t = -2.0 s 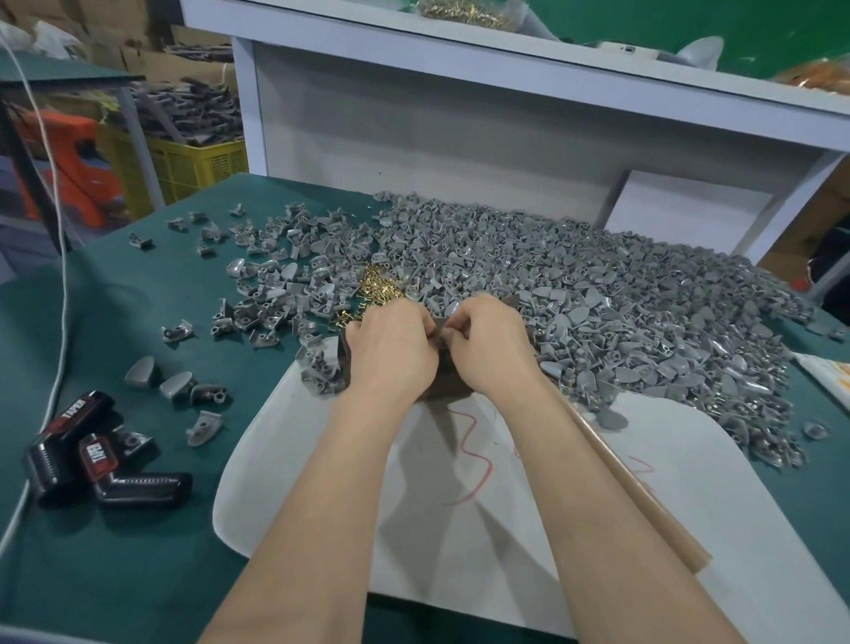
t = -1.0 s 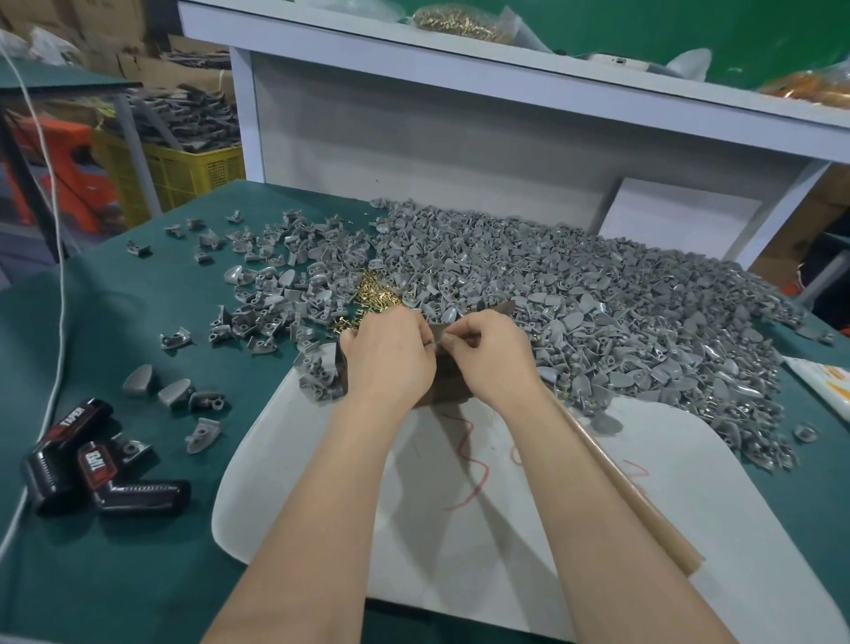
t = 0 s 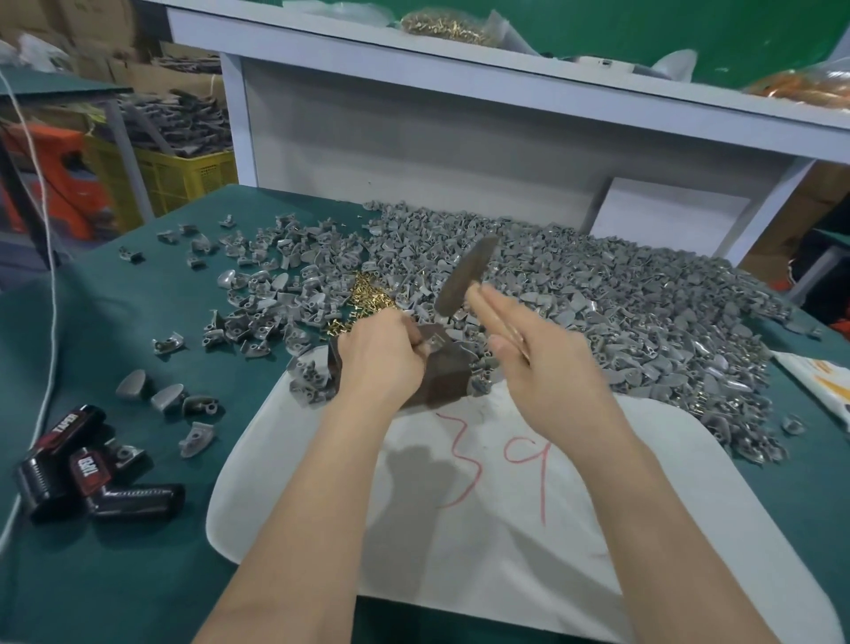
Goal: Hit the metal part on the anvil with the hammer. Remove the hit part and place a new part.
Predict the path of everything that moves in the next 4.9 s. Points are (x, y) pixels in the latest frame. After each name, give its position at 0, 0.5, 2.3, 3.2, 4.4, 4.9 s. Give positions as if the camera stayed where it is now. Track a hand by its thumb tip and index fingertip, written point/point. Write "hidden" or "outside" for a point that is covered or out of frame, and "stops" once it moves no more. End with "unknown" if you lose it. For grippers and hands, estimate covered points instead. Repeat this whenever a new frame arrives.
hammer with wooden handle: (529, 361) (507, 379) (559, 433) stops
small grey metal part: hidden hidden hidden (335, 264) (424, 344) (422, 341)
left hand: (423, 341)/(424, 345) (417, 337)/(420, 344) (297, 244)/(295, 213) (334, 264)/(324, 262) (424, 337)/(415, 337) (410, 335)/(414, 345)
right hand: (496, 331)/(478, 277) (477, 343)/(454, 289) (327, 308)/(316, 310) (378, 316)/(381, 297) (449, 331)/(447, 324) (432, 328)/(428, 332)

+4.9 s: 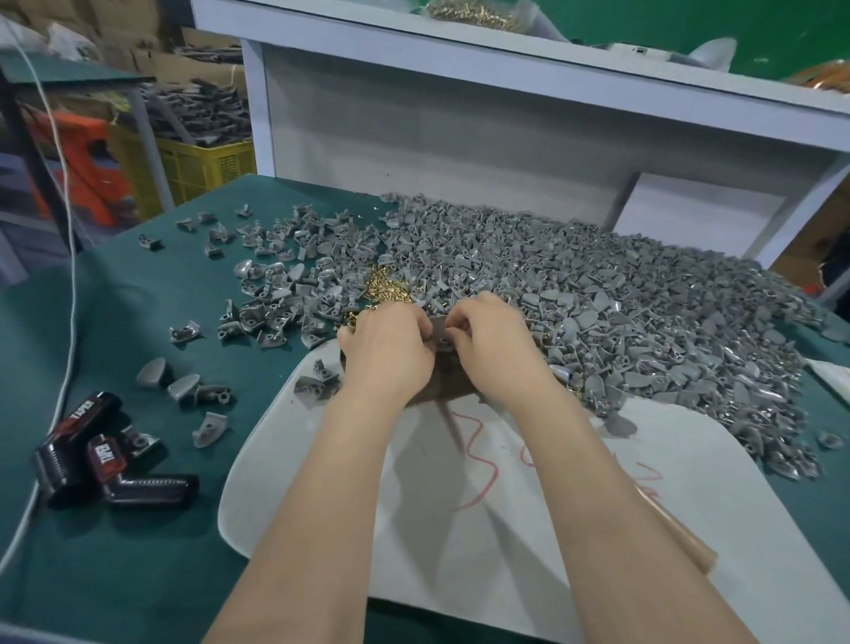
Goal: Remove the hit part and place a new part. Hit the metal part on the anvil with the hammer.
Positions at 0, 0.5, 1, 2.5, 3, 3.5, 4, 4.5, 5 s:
hammer with wooden handle: (591, 438) (591, 438) (591, 438) (591, 438) (591, 438) (591, 438) (577, 434) (588, 377) (576, 349)
right hand: (450, 324)/(446, 329) (457, 326)/(448, 313) (447, 329)/(442, 331) (446, 332)/(439, 335) (444, 334)/(438, 337) (445, 331)/(443, 335) (483, 325)/(490, 312) (543, 343)/(544, 326) (534, 333)/(534, 257)

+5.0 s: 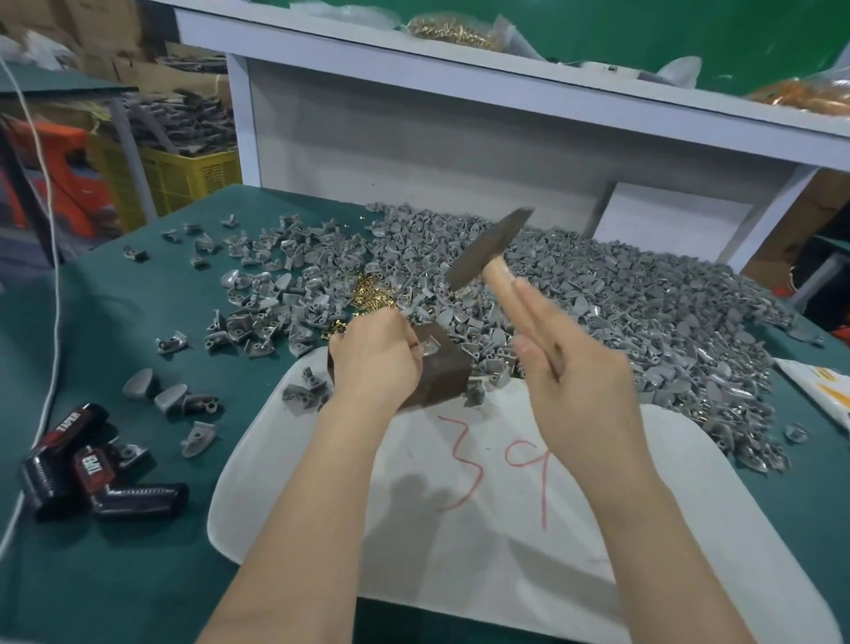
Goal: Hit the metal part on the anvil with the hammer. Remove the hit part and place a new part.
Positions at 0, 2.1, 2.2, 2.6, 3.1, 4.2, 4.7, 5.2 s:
hammer with wooden handle: (551, 352) (552, 437) stops
small grey metal part: hidden hidden hidden (437, 299) (440, 305) (335, 259) stops
left hand: (405, 343)/(414, 351) (319, 244)/(317, 215) (332, 252)/(334, 222) (435, 302)/(439, 287) (450, 317)/(442, 301) (331, 259)/(329, 257) stops

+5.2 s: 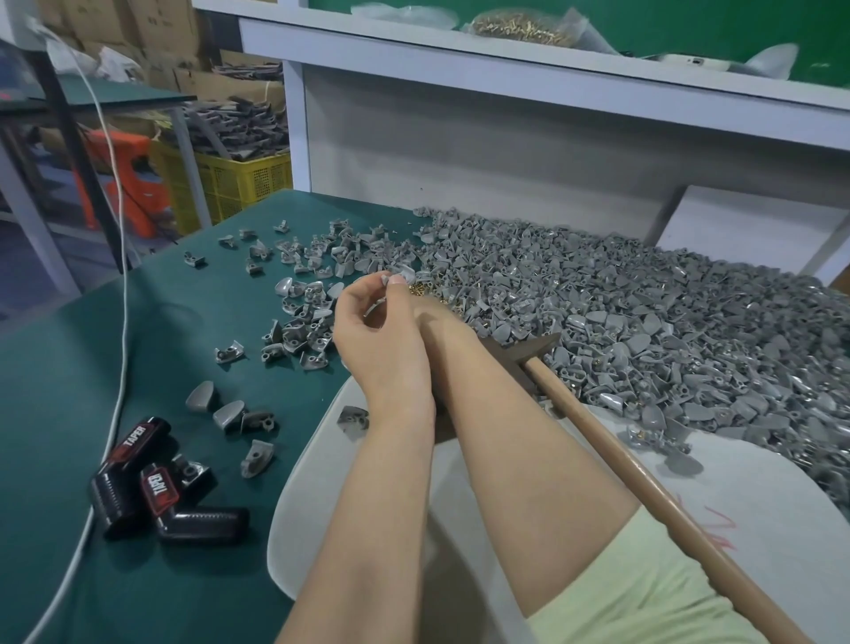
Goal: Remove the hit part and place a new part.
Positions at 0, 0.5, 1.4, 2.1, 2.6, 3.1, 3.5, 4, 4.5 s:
small grey metal part: (393, 277) (392, 277) (473, 322) (489, 359) (491, 359) (498, 364) (493, 363) stops
left hand: (393, 276)/(392, 275) (393, 277)/(391, 275) (474, 317)/(478, 317) (479, 351)/(484, 359) (480, 352)/(484, 351) (484, 352)/(487, 358) stops
right hand: (377, 327)/(377, 342) (389, 320)/(385, 331) (494, 300)/(492, 292) (504, 351)/(493, 353) (498, 353)/(492, 357) (513, 348)/(495, 342) (505, 354)/(493, 349) (498, 355)/(494, 355) (498, 354)/(495, 355)

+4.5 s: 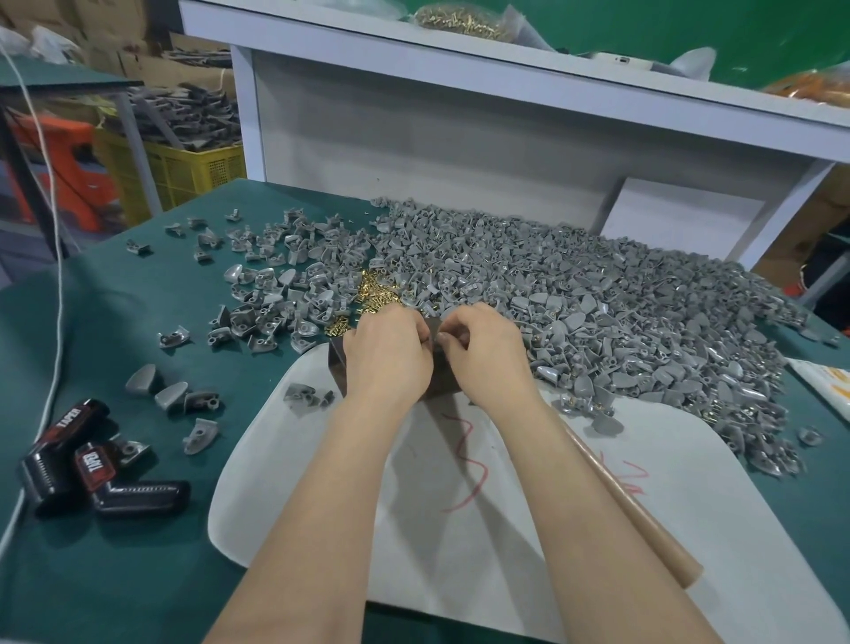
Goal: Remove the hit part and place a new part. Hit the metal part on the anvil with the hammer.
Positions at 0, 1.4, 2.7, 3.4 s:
hammer with wooden handle: (580, 447) (565, 338) (558, 423) (541, 411)
small grey metal part: (436, 340) (436, 339) (434, 332) (504, 271)
left hand: (423, 332)/(432, 337) (416, 330)/(420, 342) (413, 323)/(417, 339) (425, 294)/(428, 286)
right hand: (442, 331)/(439, 333) (533, 337)/(537, 270) (508, 369)/(503, 356) (492, 266)/(490, 260)

